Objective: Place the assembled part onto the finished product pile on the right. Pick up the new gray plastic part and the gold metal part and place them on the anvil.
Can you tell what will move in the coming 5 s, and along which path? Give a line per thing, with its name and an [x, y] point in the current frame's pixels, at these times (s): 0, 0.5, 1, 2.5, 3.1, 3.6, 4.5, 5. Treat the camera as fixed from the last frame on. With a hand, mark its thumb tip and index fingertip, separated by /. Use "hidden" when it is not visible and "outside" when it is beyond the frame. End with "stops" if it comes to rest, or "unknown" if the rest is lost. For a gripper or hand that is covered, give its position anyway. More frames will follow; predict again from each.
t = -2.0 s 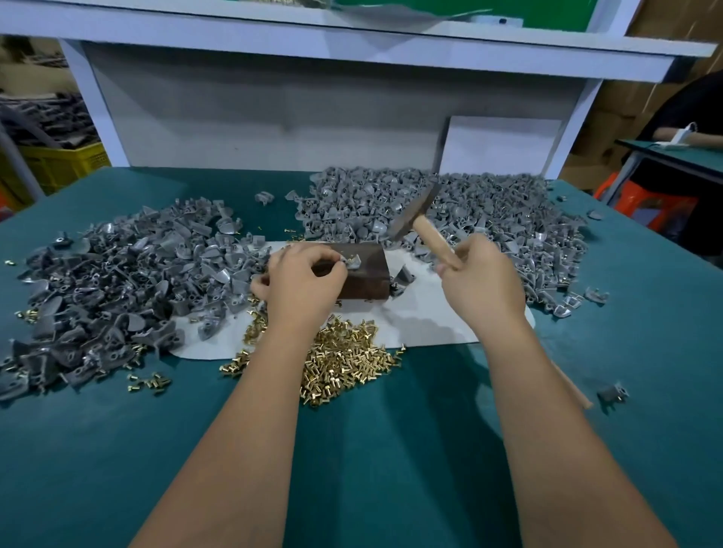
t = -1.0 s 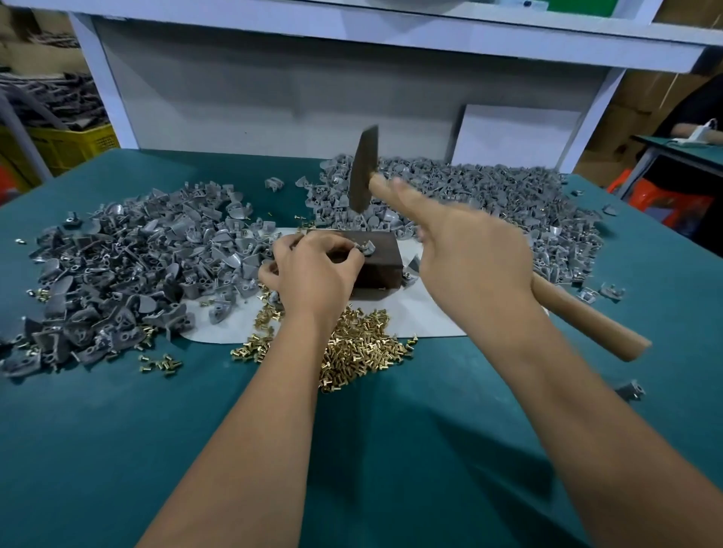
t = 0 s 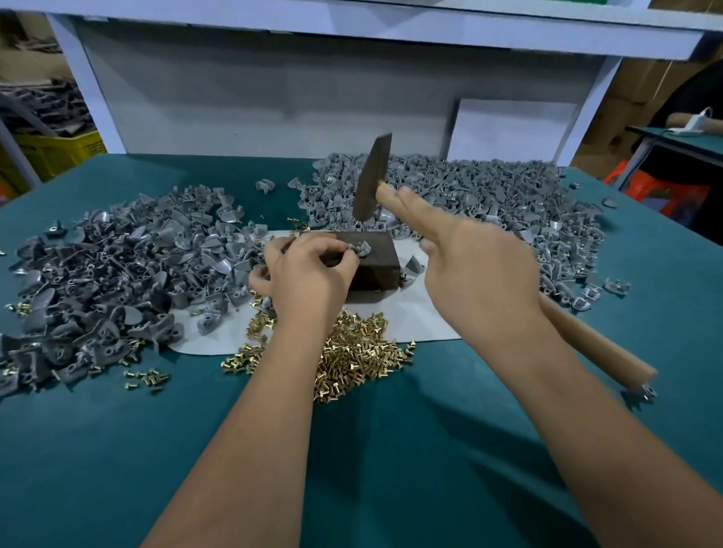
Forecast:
wooden-handled hammer: [418, 219] [456, 220] [447, 265] [487, 315] stops
small gray plastic part: hidden hidden hidden [279, 251] [292, 231] [367, 247] [349, 245] [349, 245]
left hand: [348, 245]/[351, 251] [346, 244]/[352, 255] [348, 243]/[356, 253] [263, 271]/[290, 255] [279, 239]/[292, 228] [350, 249]/[363, 238] [331, 247]/[349, 222] [316, 238]/[337, 210]
right hand: [432, 240]/[397, 172] [467, 238]/[462, 193] [450, 265]/[450, 253] [301, 322]/[299, 311] [331, 284]/[329, 281] [386, 246]/[375, 238] [390, 237]/[387, 229] [376, 242]/[367, 221]

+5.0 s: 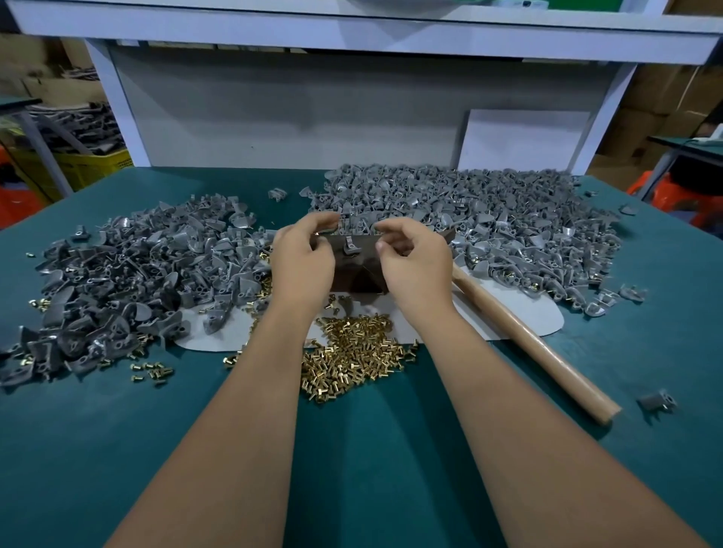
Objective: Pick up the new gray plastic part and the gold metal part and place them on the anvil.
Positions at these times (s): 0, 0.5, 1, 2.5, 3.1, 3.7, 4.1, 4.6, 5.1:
small gold metal rivet: hidden [366, 245] [362, 246] [382, 235] [365, 231] [360, 228] hidden hidden hidden
left hand: [321, 240]/[342, 213] [357, 252]/[361, 231] [357, 253]/[360, 234] [355, 243]/[362, 233] [362, 240]/[363, 231] [352, 228]/[355, 221] [344, 233]/[348, 228] [354, 242]/[359, 244] [355, 242]/[358, 245]
right hand: [381, 244]/[371, 223] [368, 245]/[370, 208] [367, 246]/[354, 205] [385, 235]/[378, 226] [369, 234]/[364, 218] [362, 227]/[357, 224] [371, 226]/[365, 227] [364, 241]/[360, 241] [365, 238]/[357, 244]

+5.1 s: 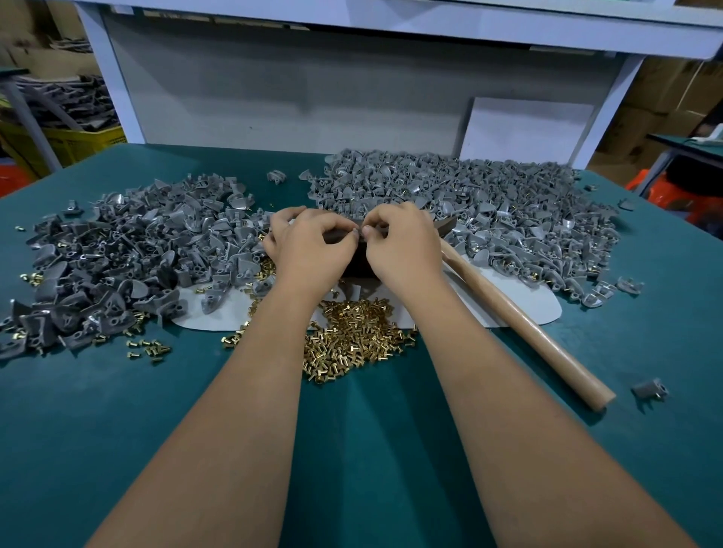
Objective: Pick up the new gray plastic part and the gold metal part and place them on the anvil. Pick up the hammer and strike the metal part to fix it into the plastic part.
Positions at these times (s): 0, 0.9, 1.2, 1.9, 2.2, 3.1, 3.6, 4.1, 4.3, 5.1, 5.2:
wooden-handled hammer: [483, 289] [483, 289] [483, 289] [483, 289] [483, 289] [483, 289] [483, 289] [483, 289] [483, 289] [430, 204] [424, 197]
right hand: [367, 222]/[358, 227] [364, 221]/[360, 223] [364, 223]/[359, 227] [365, 223]/[360, 230] [365, 225]/[360, 233] [368, 214]/[360, 229] [365, 223]/[362, 227] [367, 227]/[362, 234] [376, 222]/[372, 208] [436, 223]/[428, 185] [438, 217]/[424, 172]

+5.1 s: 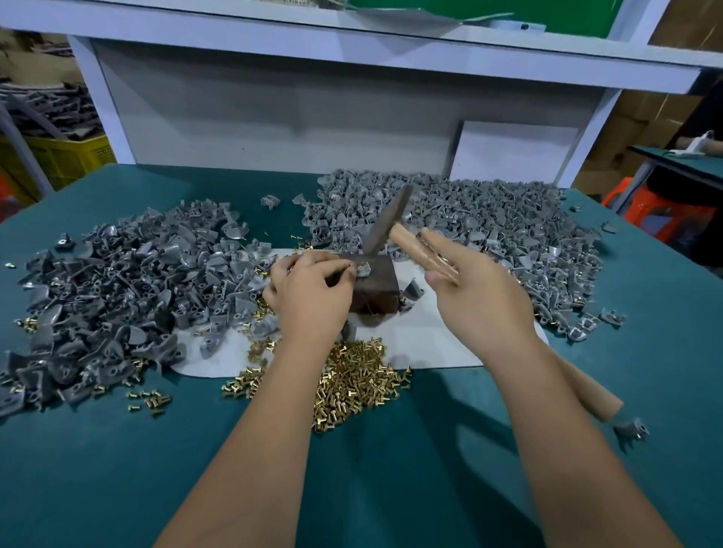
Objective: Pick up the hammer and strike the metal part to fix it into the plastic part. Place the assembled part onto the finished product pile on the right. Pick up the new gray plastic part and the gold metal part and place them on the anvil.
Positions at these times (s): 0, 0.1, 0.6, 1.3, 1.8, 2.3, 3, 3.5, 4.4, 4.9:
wooden-handled hammer: [424, 254] [418, 250] [412, 250] [406, 264] [445, 231] [438, 283] [460, 312] stops
small gray plastic part: hidden hidden hidden hidden hidden hidden hidden hidden [318, 324] [345, 262]
left hand: [352, 262]/[351, 260] [352, 261]/[351, 261] [352, 260]/[349, 262] [353, 261]/[351, 262] [350, 260]/[352, 261] [350, 261]/[354, 264] [339, 259]/[352, 259] [304, 274]/[330, 249] [303, 266]/[325, 244] [323, 269]/[343, 243]
right hand: [429, 267]/[420, 229] [430, 262]/[417, 219] [427, 257]/[409, 212] [420, 273]/[402, 227] [456, 247]/[450, 215] [437, 278]/[440, 268] [420, 198]/[439, 177] [309, 351]/[312, 337] [308, 333]/[311, 321] [351, 268]/[344, 235]

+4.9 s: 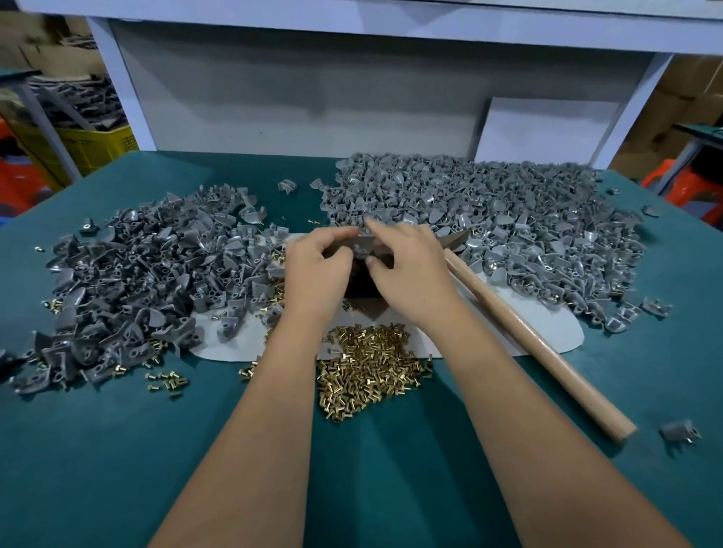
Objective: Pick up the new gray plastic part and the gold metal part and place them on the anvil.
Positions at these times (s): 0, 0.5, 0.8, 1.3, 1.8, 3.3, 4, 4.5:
small gold metal rivet: hidden [361, 330] [361, 278] [379, 253] [375, 251] hidden hidden hidden
left hand: [342, 253]/[363, 225] [354, 256]/[368, 233] [353, 249]/[356, 237] [367, 249]/[369, 243] stops
right hand: [370, 253]/[364, 218] [358, 329]/[359, 329] [369, 283]/[351, 278] [385, 253]/[375, 218] [378, 248]/[371, 205] [375, 243]/[372, 249] stops

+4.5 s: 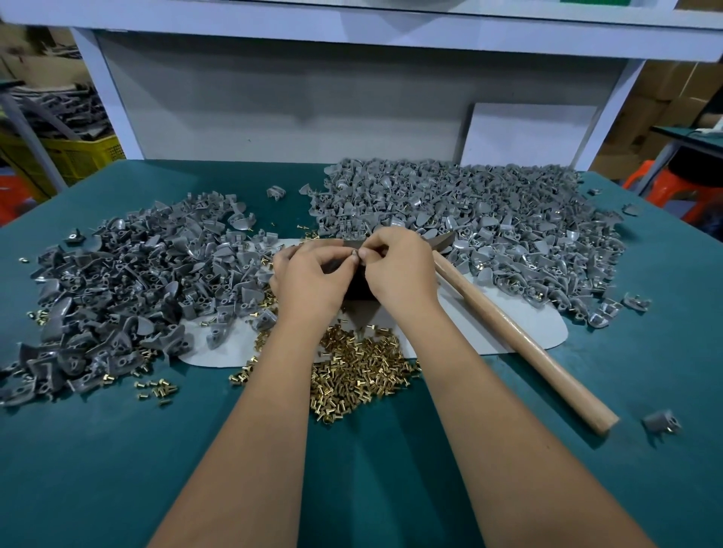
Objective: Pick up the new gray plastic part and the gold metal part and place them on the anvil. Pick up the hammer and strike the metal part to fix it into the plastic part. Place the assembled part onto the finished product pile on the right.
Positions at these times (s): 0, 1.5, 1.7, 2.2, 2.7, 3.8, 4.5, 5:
wooden-handled hammer: [474, 298] [422, 209] [415, 227] [413, 237] [420, 221] [466, 298] [466, 298] [449, 275]
left hand: [352, 249]/[357, 244] [355, 249]/[356, 250] [356, 250]/[355, 249] [356, 248]/[352, 249] [358, 248]/[356, 252] [358, 252]/[364, 249] [360, 249]/[363, 259] [360, 252]/[362, 258]
right hand: [364, 245]/[359, 252] [433, 222]/[404, 177] [428, 232]/[388, 191] [422, 241]/[392, 194] [428, 228]/[408, 169] [363, 253]/[358, 255] [369, 251]/[365, 254] [430, 246]/[435, 236]

